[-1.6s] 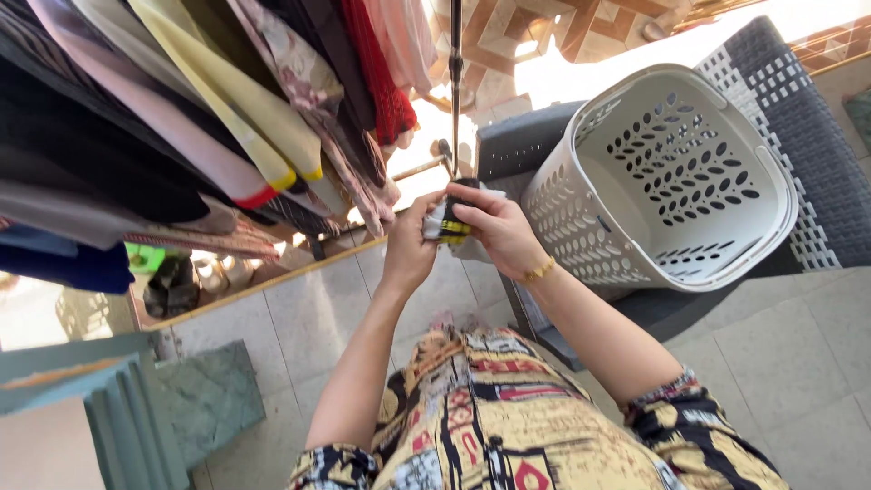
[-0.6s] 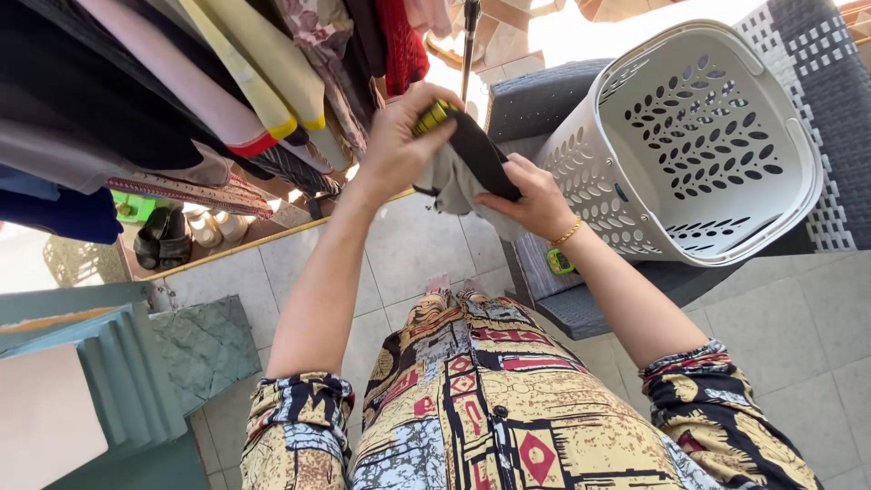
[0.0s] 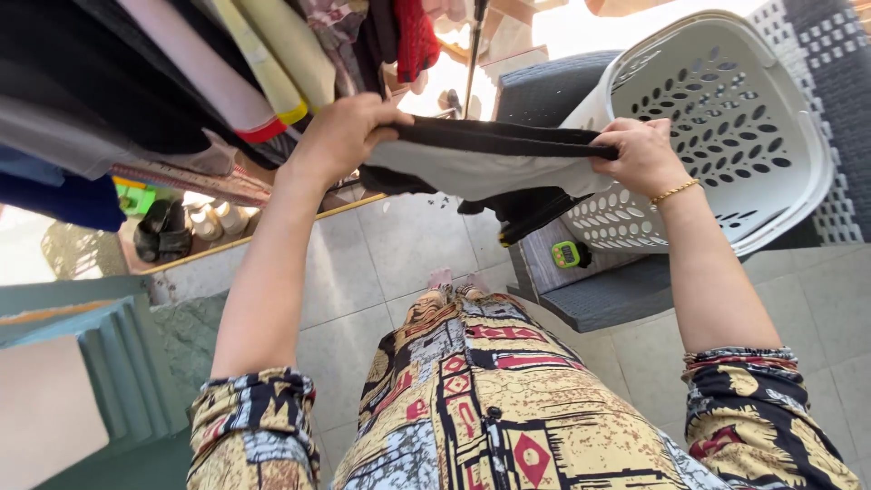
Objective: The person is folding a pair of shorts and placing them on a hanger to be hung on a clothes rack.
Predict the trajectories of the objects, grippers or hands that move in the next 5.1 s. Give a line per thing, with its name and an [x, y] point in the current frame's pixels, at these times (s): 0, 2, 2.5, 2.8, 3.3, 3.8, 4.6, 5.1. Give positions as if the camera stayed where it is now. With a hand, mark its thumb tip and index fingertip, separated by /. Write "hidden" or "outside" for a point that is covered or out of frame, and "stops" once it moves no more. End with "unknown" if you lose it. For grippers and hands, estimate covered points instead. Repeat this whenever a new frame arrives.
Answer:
black and gray shorts with yellow trim: [490, 166] [513, 163] [494, 144] [506, 118] [508, 142] [501, 138] [491, 131] [475, 146]
dark gray plastic hanger: hidden hidden hidden hidden hidden outside outside [622, 137]
left hand: [396, 137]/[406, 120] [467, 150]/[478, 97] [474, 136]/[481, 90] [476, 122]/[482, 81] [483, 132]/[492, 96] [474, 143]/[484, 111] [472, 103]/[486, 70] [463, 121]/[480, 86]
right hand: [592, 166]/[592, 154] [641, 60]/[642, 49] unknown

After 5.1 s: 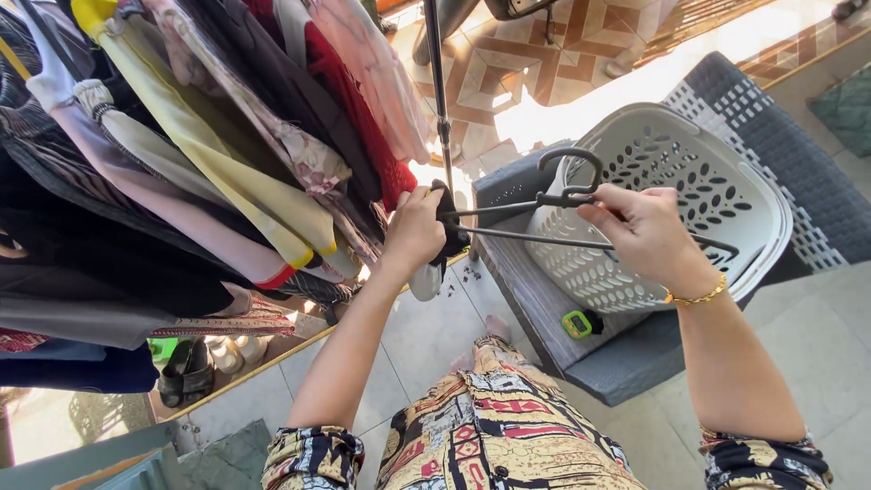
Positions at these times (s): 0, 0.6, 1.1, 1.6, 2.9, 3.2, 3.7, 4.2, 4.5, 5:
black and gray shorts with yellow trim: [446, 238] [473, 301] [372, 319] [416, 312] [451, 225] [454, 204] [463, 185] [446, 207] [442, 230] [451, 272]
dark gray plastic hanger: [561, 215] [513, 256] [509, 267] [380, 264] [431, 193] [434, 174] [425, 163] [426, 162] [445, 192] [467, 223]
left hand: [431, 221]/[439, 190] [491, 255]/[476, 251] [484, 269]/[462, 268] [370, 266]/[359, 265] [417, 201]/[405, 214] [419, 183]/[405, 198] [402, 169]/[394, 179] [408, 189]/[384, 159] [390, 228]/[371, 210] [372, 269]/[364, 254]
right hand: [587, 208]/[590, 212] [542, 256]/[537, 250] [468, 336]/[462, 305] [527, 307]/[517, 295] [493, 189]/[485, 163] [519, 160]/[494, 140] [553, 148]/[534, 127] [497, 158]/[490, 141] [513, 185]/[506, 176] [521, 227]/[522, 219]

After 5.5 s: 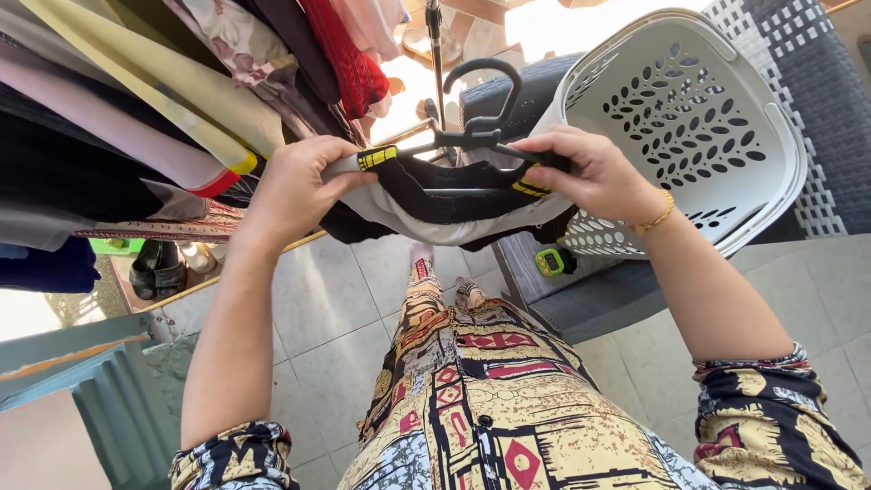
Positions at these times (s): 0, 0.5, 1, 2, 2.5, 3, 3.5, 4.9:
black and gray shorts with yellow trim: [449, 201] [448, 216] [440, 212] [448, 215] [447, 207] [467, 211] [462, 219] [459, 190]
dark gray plastic hanger: [463, 152] [457, 179] [457, 170] [521, 132] [516, 137] [520, 147] [530, 131] [511, 102]
left hand: [375, 183]/[365, 163] [405, 209]/[397, 163] [404, 187]/[398, 173] [336, 195]/[313, 185] [336, 176]/[326, 164] [352, 201]/[325, 188] [347, 201]/[320, 198] [344, 201]/[304, 202]
right hand: [527, 180]/[514, 153] [507, 187]/[503, 170] [493, 183]/[486, 156] [552, 136]/[546, 122] [545, 142]/[539, 127] [556, 146]/[551, 128] [568, 128]/[568, 111] [550, 94]/[554, 79]

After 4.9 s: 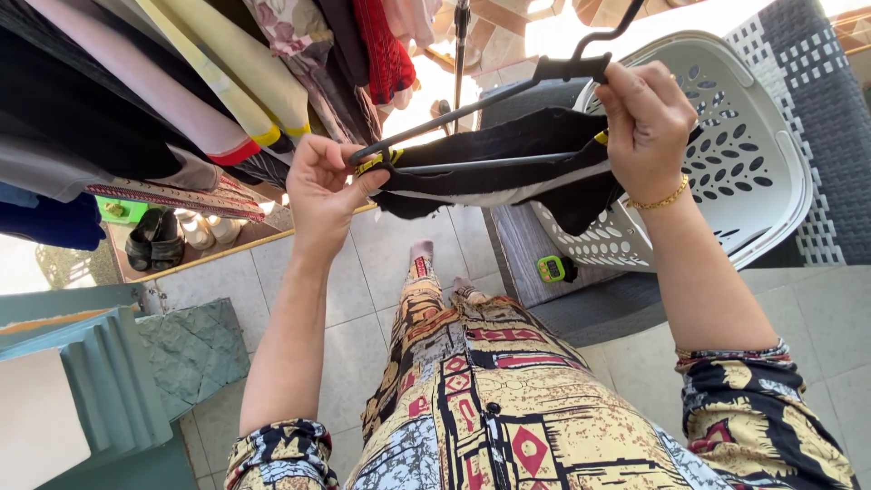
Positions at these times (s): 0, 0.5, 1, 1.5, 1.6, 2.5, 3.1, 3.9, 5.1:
black and gray shorts with yellow trim: [497, 171] [485, 182] [464, 182] [491, 182] [483, 178] [461, 169] [470, 166] [469, 164] [458, 179]
dark gray plastic hanger: [561, 87] [541, 111] [558, 124] [537, 116] [533, 118] [492, 97] [468, 74] [464, 66] [460, 71]
left hand: [380, 173]/[340, 169] [384, 179]/[367, 148] [380, 187]/[355, 107] [483, 172]/[477, 88] [499, 153]/[491, 104] [461, 105]/[465, 93] [447, 80]/[445, 72] [445, 70]/[447, 67] [441, 74]/[436, 80]
right hand: [598, 84]/[604, 69] [575, 110]/[581, 99] [582, 128]/[586, 117] [571, 121]/[575, 114] [562, 122]/[567, 113] [580, 118]/[587, 97] [651, 107]/[647, 96] [649, 109]/[641, 99] [629, 134]/[621, 119]

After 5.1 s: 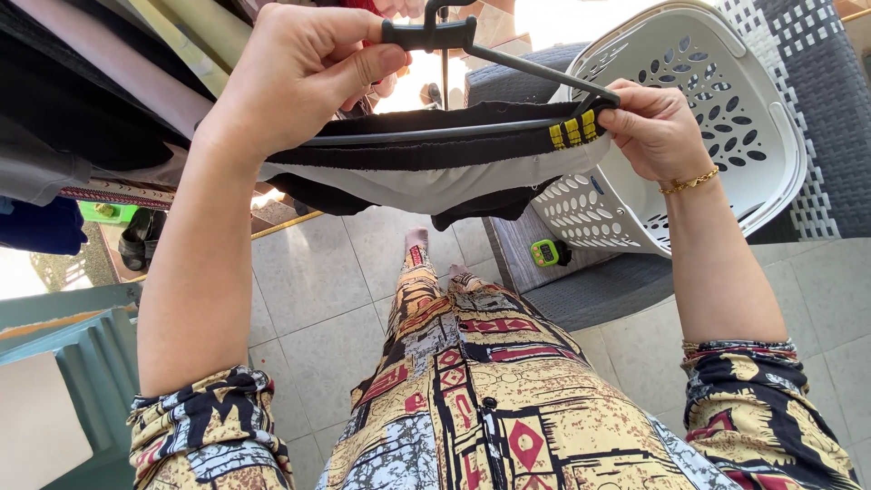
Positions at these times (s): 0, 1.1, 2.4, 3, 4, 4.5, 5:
black and gray shorts with yellow trim: [433, 166] [423, 171] [436, 174] [446, 180] [441, 171] [437, 164] [450, 182]
dark gray plastic hanger: [429, 52] [448, 54] [534, 57] [537, 78] [527, 67] [484, 72] [474, 102]
left hand: [403, 53]/[399, 61] [412, 50]/[412, 40] [263, 132]/[295, 138] [307, 128]/[302, 120] [285, 134]/[279, 122] [291, 140]/[251, 102] [344, 130]/[331, 131]
right hand: [610, 114]/[602, 98] [588, 127]/[575, 92] [610, 83]/[600, 83] [616, 89]/[618, 82] [596, 95]/[592, 92] [569, 85]/[571, 80] [566, 96]/[577, 91]

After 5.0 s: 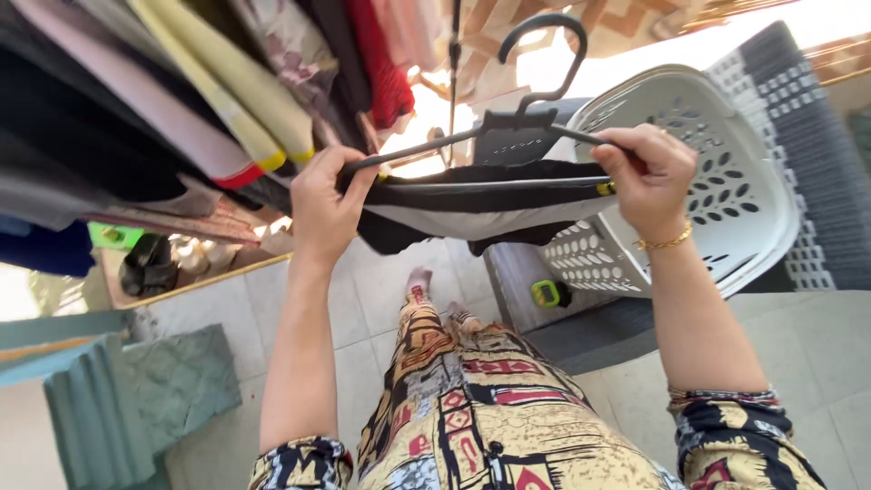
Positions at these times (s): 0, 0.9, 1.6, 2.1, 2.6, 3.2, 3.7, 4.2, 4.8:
black and gray shorts with yellow trim: [483, 207] [512, 177] [521, 188] [527, 167] [511, 186] [518, 170] [515, 158] [502, 194] [494, 191]
dark gray plastic hanger: [514, 133] [562, 114] [572, 128] [548, 91] [532, 90] [559, 90] [629, 93] [605, 109] [553, 155]
left hand: [388, 150]/[374, 150] [420, 126]/[407, 120] [461, 136]/[450, 133] [442, 115]/[433, 112] [423, 108]/[412, 103] [440, 115]/[429, 109] [386, 109]/[409, 125] [390, 159]/[425, 141] [413, 186]/[416, 168]
right hand: [603, 134]/[614, 131] [638, 133]/[650, 136] [654, 142]/[659, 139] [660, 158]/[709, 124] [702, 161]/[683, 155] [668, 163]/[740, 55] [640, 111]/[648, 119] [628, 116]/[633, 112] [569, 161]/[583, 155]

